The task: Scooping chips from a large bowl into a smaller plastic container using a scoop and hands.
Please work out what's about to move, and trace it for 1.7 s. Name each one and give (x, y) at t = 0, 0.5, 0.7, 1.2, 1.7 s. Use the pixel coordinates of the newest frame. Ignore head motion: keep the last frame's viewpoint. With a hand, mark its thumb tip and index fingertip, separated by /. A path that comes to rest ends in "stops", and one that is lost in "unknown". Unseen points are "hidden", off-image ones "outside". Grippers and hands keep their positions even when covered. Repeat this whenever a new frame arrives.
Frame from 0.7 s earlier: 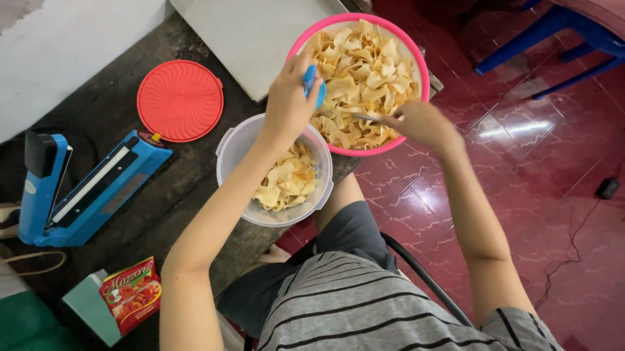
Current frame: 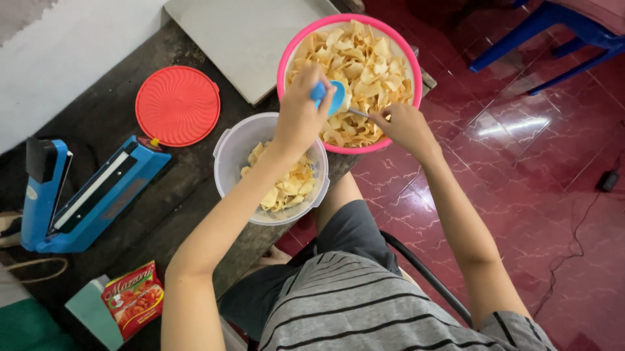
blue plastic scoop: (330, 96) (332, 96) (328, 93) (305, 90) (243, 119)
metal spoon: (360, 113) (362, 112) (364, 108) (355, 90) (328, 107)
left hand: (331, 85)/(325, 88) (335, 93)/(327, 95) (329, 86)/(320, 91) (307, 78)/(296, 87) (245, 109)/(235, 118)
right hand: (368, 114)/(381, 136) (365, 119)/(376, 126) (376, 116)/(381, 124) (372, 95)/(390, 114) (347, 112)/(349, 124)

